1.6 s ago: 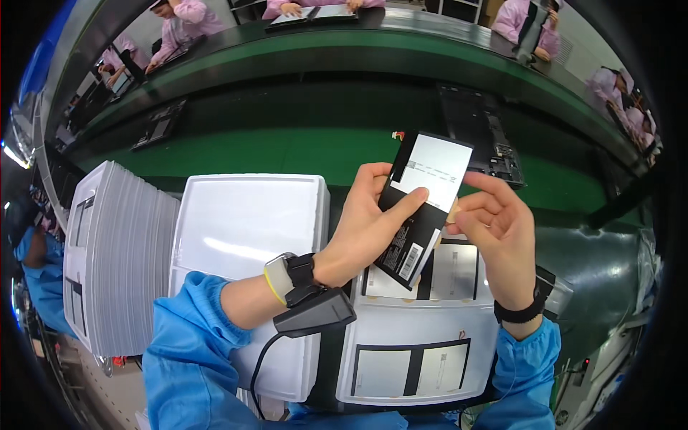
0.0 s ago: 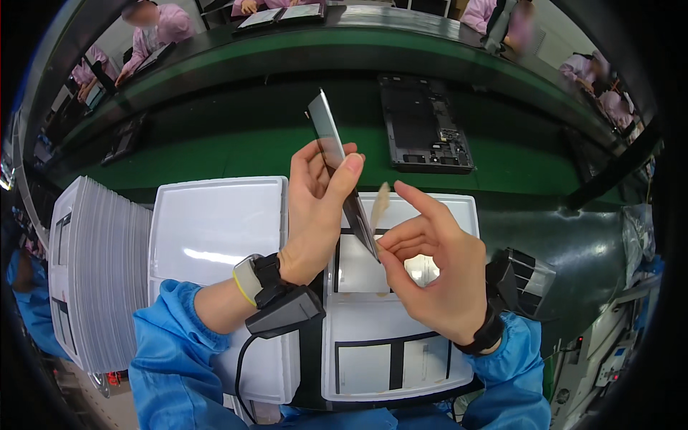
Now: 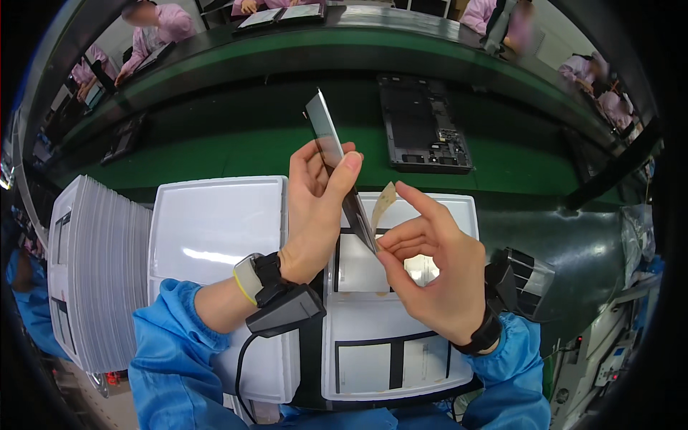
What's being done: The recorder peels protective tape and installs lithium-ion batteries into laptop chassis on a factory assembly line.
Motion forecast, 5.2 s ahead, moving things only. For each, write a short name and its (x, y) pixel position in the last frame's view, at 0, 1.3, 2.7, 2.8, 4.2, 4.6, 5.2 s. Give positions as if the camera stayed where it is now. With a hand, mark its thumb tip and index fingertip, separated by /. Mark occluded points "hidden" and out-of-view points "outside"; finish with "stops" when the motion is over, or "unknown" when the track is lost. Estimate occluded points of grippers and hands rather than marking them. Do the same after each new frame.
black and silver flat battery: (342, 177) (352, 185) (431, 247) (460, 269) (513, 261) (552, 208) (524, 164)
black laptop chassis: (423, 123) (423, 123) (423, 123) (423, 123) (382, 115) (435, 149) (451, 156)
left hand: (346, 155)/(334, 142) (324, 139)/(359, 138) (420, 239)/(404, 163) (426, 288)/(432, 195) (339, 95)/(314, 83) (391, 153)/(361, 132) (440, 153)/(434, 155)
right hand: (392, 255)/(398, 192) (488, 386)/(491, 373) (641, 225)/(606, 183) (539, 210)/(521, 176) (488, 194)/(490, 193) (549, 176)/(547, 172) (553, 157)/(551, 155)

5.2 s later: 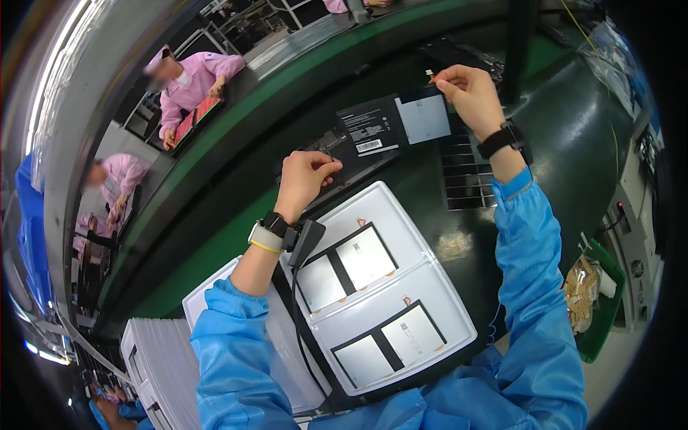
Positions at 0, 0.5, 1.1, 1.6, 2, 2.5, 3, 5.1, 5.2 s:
black and silver flat battery: (392, 124) (319, 172) (311, 183) (305, 190) (299, 195) (280, 203) (236, 249) stops
black laptop chassis: (342, 161) (319, 177) stops
empty white plastic tray: (256, 339) (256, 339) (256, 339) (256, 339) (256, 339) (256, 339) (256, 339) outside outside
left hand: (336, 163)/(336, 166) (298, 215)/(278, 159) (303, 219)/(287, 166) (297, 222)/(287, 171) (293, 227)/(282, 179) (312, 212)/(285, 183) (255, 266)/(240, 235) unknown
right hand: (434, 82)/(433, 80) (349, 125)/(351, 124) (344, 145)/(344, 135) (348, 188)/(337, 139) (345, 196)/(335, 145) (327, 202)/(316, 168) (335, 198)/(319, 168) unknown

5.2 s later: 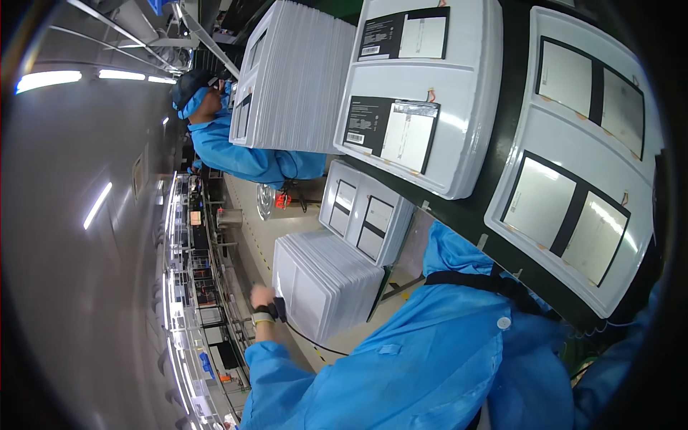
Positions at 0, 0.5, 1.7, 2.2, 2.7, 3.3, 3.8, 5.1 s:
black and silver flat battery: (403, 35) (403, 35) outside outside outside outside outside hidden
left hand: (255, 306)/(252, 308) (377, 60)/(371, 24) outside outside outside outside outside unknown

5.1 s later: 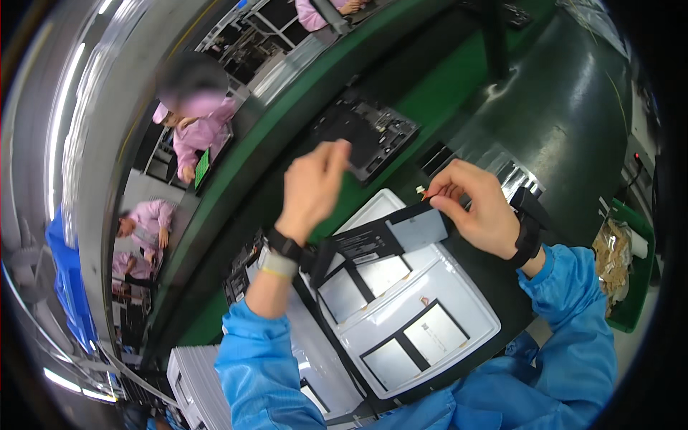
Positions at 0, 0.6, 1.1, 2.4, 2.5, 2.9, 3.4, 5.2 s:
black and silver flat battery: (387, 236) (393, 234) (394, 237) (339, 184) (339, 186) (337, 191) (334, 195) (246, 263)
black and silver flat battery: (313, 396) (313, 396) (313, 396) (313, 396) (313, 396) (313, 396) (313, 396) (289, 389)
black laptop chassis: (363, 134) (360, 156) (359, 162) (300, 207) stops
left hand: (345, 151)/(341, 151) (324, 138)/(310, 141) (335, 175)/(313, 179) (331, 225)/(304, 175) (332, 225)/(305, 176) (328, 228)/(307, 182) (324, 232)/(306, 189) (292, 400)/(268, 387)
right hand: (440, 201)/(438, 194) (447, 216)/(448, 204) (449, 200)/(446, 194) (357, 141)/(359, 139) (355, 144)/(356, 141) (353, 156)/(355, 149) (366, 204)/(347, 155) unknown

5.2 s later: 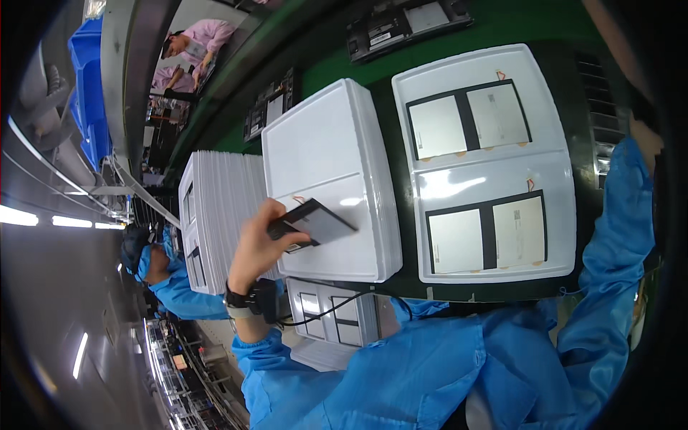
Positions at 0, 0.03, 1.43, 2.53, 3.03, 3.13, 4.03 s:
black and silver flat battery: (308, 226) (314, 213) (415, 28) (402, 28) (394, 28) (382, 26) (386, 32)
tan tape backing strips: hidden hidden (436, 8) (439, 8) (415, 29) (438, 4) hidden
left hand: (307, 242)/(285, 217) (302, 228)/(281, 204) (396, 17)/(394, 18) (397, 6)/(397, 10) (379, 7)/(388, 12) (362, 7)/(381, 11) (351, 14)/(407, 12)

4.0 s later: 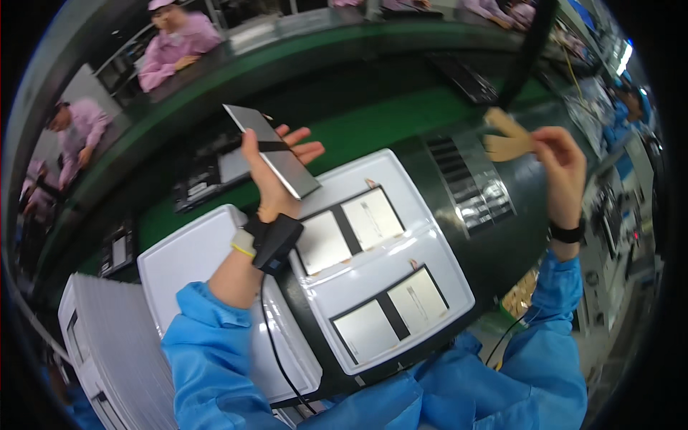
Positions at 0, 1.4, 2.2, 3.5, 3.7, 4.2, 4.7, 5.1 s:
black and silver flat battery: (271, 149) (404, 187) (496, 136) (493, 132) (483, 100) (374, 106) (365, 113) (360, 117)
black laptop chassis: (463, 78) (463, 78) (443, 81) (392, 103) stops
left hand: (244, 130)/(290, 128) (388, 210)/(397, 143) (412, 68)/(400, 54) (381, 120)/(365, 118) (376, 119)/(367, 120) (344, 107)/(343, 88) (340, 142)/(347, 85) (334, 144)/(346, 94)
right hand: (537, 148)/(533, 138) (442, 158)/(445, 150) (524, 143)/(526, 144) (527, 130)/(528, 129) (521, 97)/(521, 95) (407, 80)/(408, 79) (396, 93)/(398, 92) (389, 104)/(394, 99)

